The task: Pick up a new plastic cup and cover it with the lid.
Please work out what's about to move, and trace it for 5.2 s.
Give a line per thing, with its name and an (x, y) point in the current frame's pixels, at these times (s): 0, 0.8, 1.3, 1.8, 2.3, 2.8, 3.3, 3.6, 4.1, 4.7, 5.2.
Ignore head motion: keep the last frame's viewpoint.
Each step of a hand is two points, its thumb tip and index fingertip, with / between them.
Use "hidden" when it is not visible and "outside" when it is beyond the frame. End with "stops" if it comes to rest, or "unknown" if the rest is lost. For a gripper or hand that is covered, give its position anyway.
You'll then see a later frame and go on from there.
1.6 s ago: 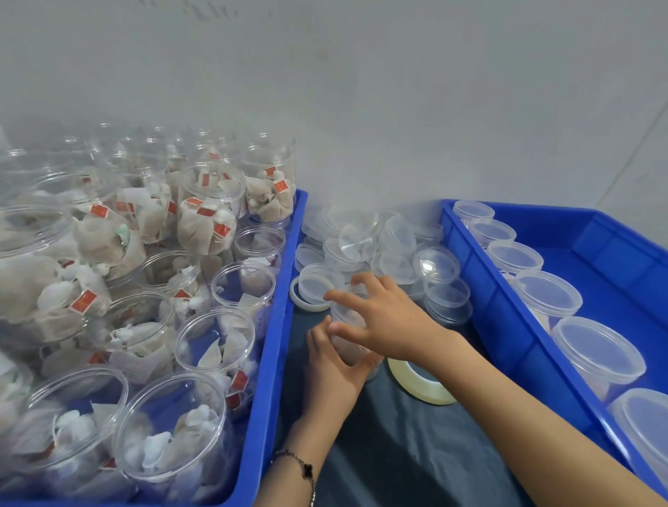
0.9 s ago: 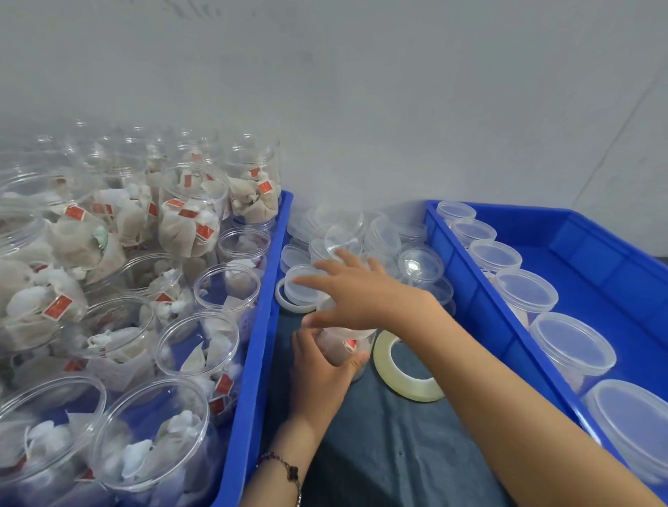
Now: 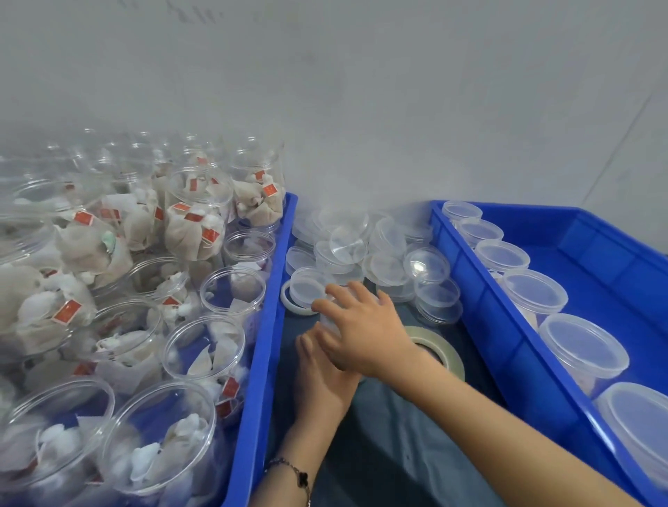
translucent round plastic lid: (334, 316) (344, 315) (351, 312) stops
yellowish roll of clear tape: (428, 355) (428, 355) (432, 367) (435, 391) (438, 428) (437, 439) (440, 450) (433, 451) (435, 451) (427, 458) (424, 454)
left hand: (361, 351)/(335, 331) (371, 359)/(325, 327) (367, 362)/(314, 324) (414, 384)/(408, 345) (436, 401)/(401, 349) (380, 371)/(393, 387) (426, 399)/(404, 360) (420, 406)/(410, 413) (399, 400)/(403, 413) (392, 414)/(404, 427) (387, 416)/(397, 431)
right hand: (318, 325)/(314, 300) (322, 320)/(329, 282) (394, 378)/(402, 354) (428, 409)/(425, 390) (424, 431)/(414, 403) (423, 489)/(415, 445) (415, 430)/(430, 473) (401, 446)/(417, 482) (414, 448)/(426, 488) (393, 496)/(413, 479) outside/(407, 469)

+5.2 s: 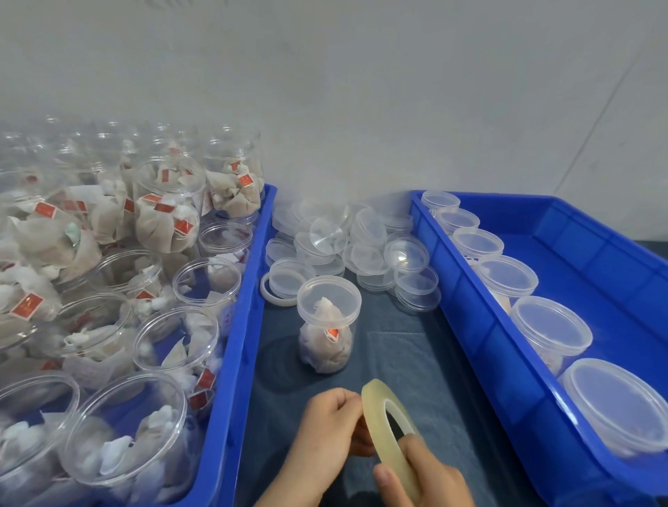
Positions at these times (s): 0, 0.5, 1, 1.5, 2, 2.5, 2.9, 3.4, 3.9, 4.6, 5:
clear plastic cup of tea bags: (327, 336) (327, 336) (327, 336) (327, 336) (327, 336) (327, 336) (327, 336) (327, 336) (329, 339) (339, 362) (364, 374)
translucent round plastic lid: (329, 300) (329, 300) (329, 300) (329, 300) (329, 300) (329, 300) (329, 300) (329, 300) (329, 300) (346, 309) (376, 322)
yellowish roll of clear tape: (394, 434) (426, 373) (429, 311) (422, 301) (419, 311) (414, 306) (409, 301) (409, 302) (408, 305) (394, 306) (388, 301)
left hand: (363, 401)/(373, 415) (332, 364)/(343, 386) (353, 338)/(344, 348) (305, 321)/(308, 328) (313, 322)/(307, 330) (308, 321)/(303, 326) (307, 318)/(301, 321) (296, 318)/(276, 311) (315, 323)/(286, 303) (360, 353)/(336, 317) (382, 362)/(379, 320)
right hand: (368, 488)/(381, 450) (385, 402)/(422, 407) (389, 305)/(412, 316) (377, 315)/(406, 327) (386, 316)/(412, 331) (382, 310)/(409, 329) (379, 305)/(401, 320) (378, 309)/(402, 323) (376, 311)/(400, 326) (396, 311)/(405, 311) (398, 317)/(404, 316)

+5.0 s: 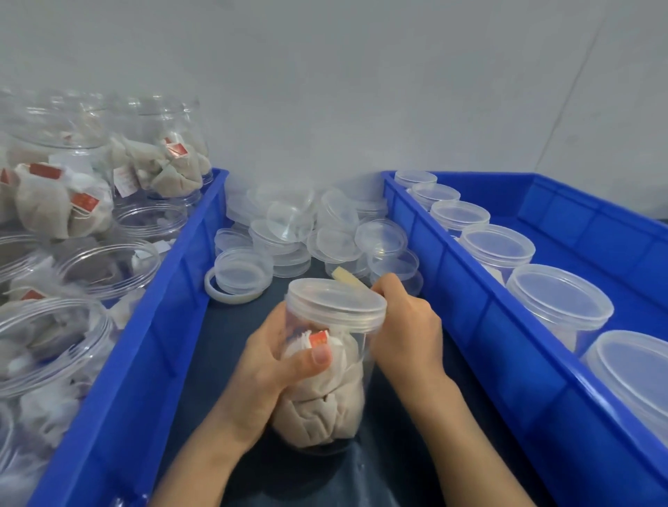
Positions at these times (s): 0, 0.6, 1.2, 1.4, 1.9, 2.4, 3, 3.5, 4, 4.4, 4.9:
clear plastic cup of tea bags: (326, 376) (313, 374) (266, 334) (253, 322) (307, 352) (334, 380) (321, 354) (276, 359) (275, 370) (314, 399) (319, 395)
translucent round plastic lid: (335, 301) (317, 301) (260, 277) (249, 271) (309, 279) (348, 297) (327, 300) (262, 299) (268, 298) (315, 316) (326, 313)
yellowish roll of clear tape: (357, 282) (353, 291) (358, 290) (390, 277) (391, 275) (367, 272) (395, 285) (327, 301) (353, 291) (381, 291) (356, 291)
left hand: (340, 352)/(341, 301) (277, 305)/(270, 284) (309, 319)/(221, 265) (293, 323)/(197, 263) (339, 353)/(299, 268) (355, 382)/(356, 289) (292, 298)/(277, 268) (308, 322)/(241, 279) (313, 321)/(244, 277) (330, 366)/(316, 301) (292, 341)/(293, 256)
right hand: (370, 302)/(376, 299) (363, 305)/(371, 302) (352, 305)/(346, 282) (386, 302)/(378, 265) (390, 290)/(387, 255) (365, 295)/(363, 297) (381, 296)/(382, 276) (304, 350)/(321, 264) (353, 298)/(361, 288) (364, 295)/(378, 289) (350, 309)/(349, 282)

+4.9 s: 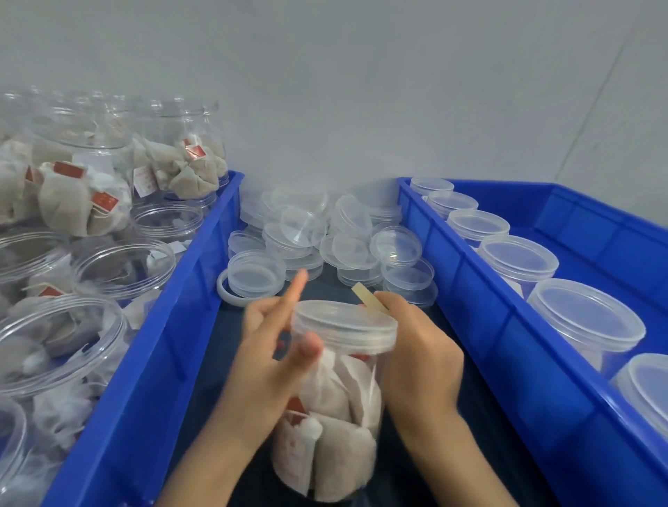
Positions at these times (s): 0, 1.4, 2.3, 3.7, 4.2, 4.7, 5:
clear plastic cup of tea bags: (334, 408) (306, 384) (305, 379) hidden (268, 367) (305, 397) (322, 389)
translucent round plastic lid: (343, 323) (307, 324) (317, 305) hidden hidden (301, 333) (319, 331)
yellowish roll of clear tape: (372, 300) (433, 286) (434, 297) (398, 277) (382, 258) (403, 339) (400, 359)
left hand: (313, 354)/(309, 262) (306, 326)/(309, 271) (373, 337)/(354, 263) (347, 294)/(335, 269) (363, 309)/(350, 284) (274, 300)/(244, 256) (293, 332)/(290, 309)
right hand: (364, 318)/(364, 290) (365, 334)/(384, 254) (380, 343)/(362, 276) (335, 279)/(329, 240) (357, 263)/(363, 241) (358, 353)/(354, 323) (320, 388)/(354, 300)

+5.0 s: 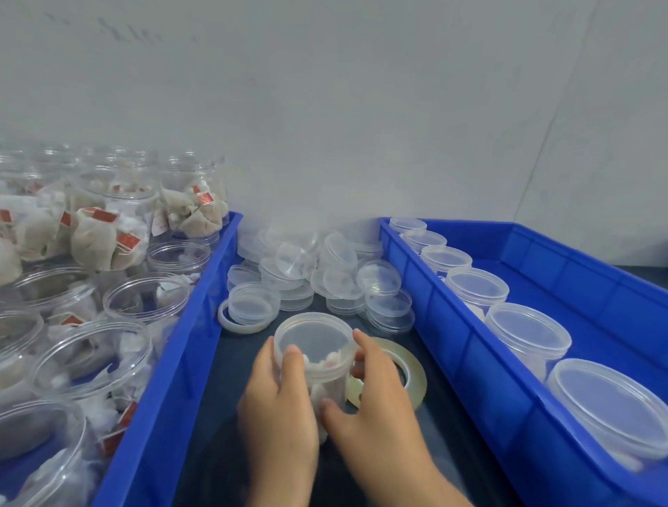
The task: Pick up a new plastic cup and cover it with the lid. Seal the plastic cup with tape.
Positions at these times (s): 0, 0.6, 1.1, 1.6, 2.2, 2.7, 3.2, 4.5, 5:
clear plastic cup of tea bags: (318, 387) (574, 255) outside outside (574, 411) stops
translucent round plastic lid: (315, 342) (586, 219) outside outside (574, 384) stops
clear plastic cup of tea bags: hidden hidden hidden hidden outside outside hidden hidden (307, 349)
left hand: (293, 348)/(289, 331) (598, 245)/(524, 197) outside/(642, 359) (654, 439)/(626, 368) (201, 371)/(245, 295) outside unknown
right hand: (314, 396)/(341, 321) (549, 278)/(634, 201) outside outside (226, 343)/(218, 287) outside unknown

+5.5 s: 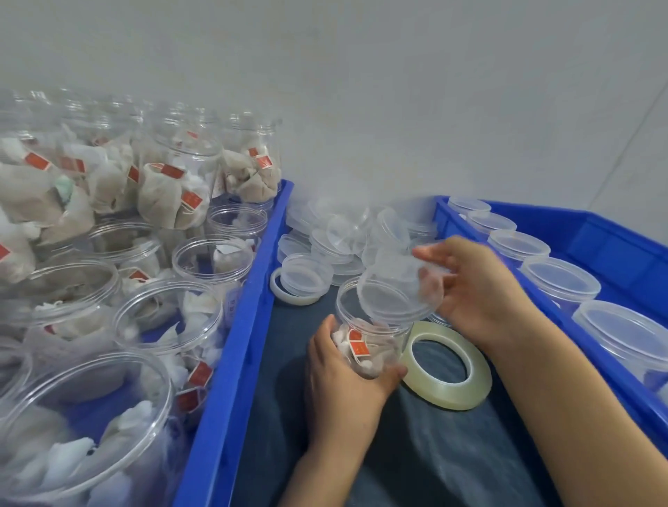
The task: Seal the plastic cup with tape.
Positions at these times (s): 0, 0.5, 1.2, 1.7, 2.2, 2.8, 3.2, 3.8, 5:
yellowish roll of clear tape: (443, 365) (443, 365) (443, 365) (443, 365) (443, 357) (432, 367) (437, 373) (466, 338) (463, 327)
clear plastic cup of tea bags: (371, 332) (366, 337) (368, 338) (362, 342) (358, 325) (363, 327) (363, 327) (363, 327) (359, 333)
translucent round plastic lid: (400, 290) (368, 300) (373, 305) (366, 305) (360, 288) stops
left hand: (409, 368)/(337, 314) (412, 367)/(339, 315) (407, 368)/(343, 319) (399, 368)/(349, 311) (365, 353)/(343, 358) (416, 382)/(406, 380) (371, 361)/(374, 367) (332, 311)/(330, 319) (335, 302)/(316, 288)
right hand: (419, 258)/(408, 254) (350, 307)/(339, 270) (372, 244)/(375, 219) (349, 293)/(357, 253) (407, 363)/(417, 362) (426, 364)/(443, 397) (438, 367)/(416, 356) (437, 348)/(468, 372) (446, 326)/(467, 358)

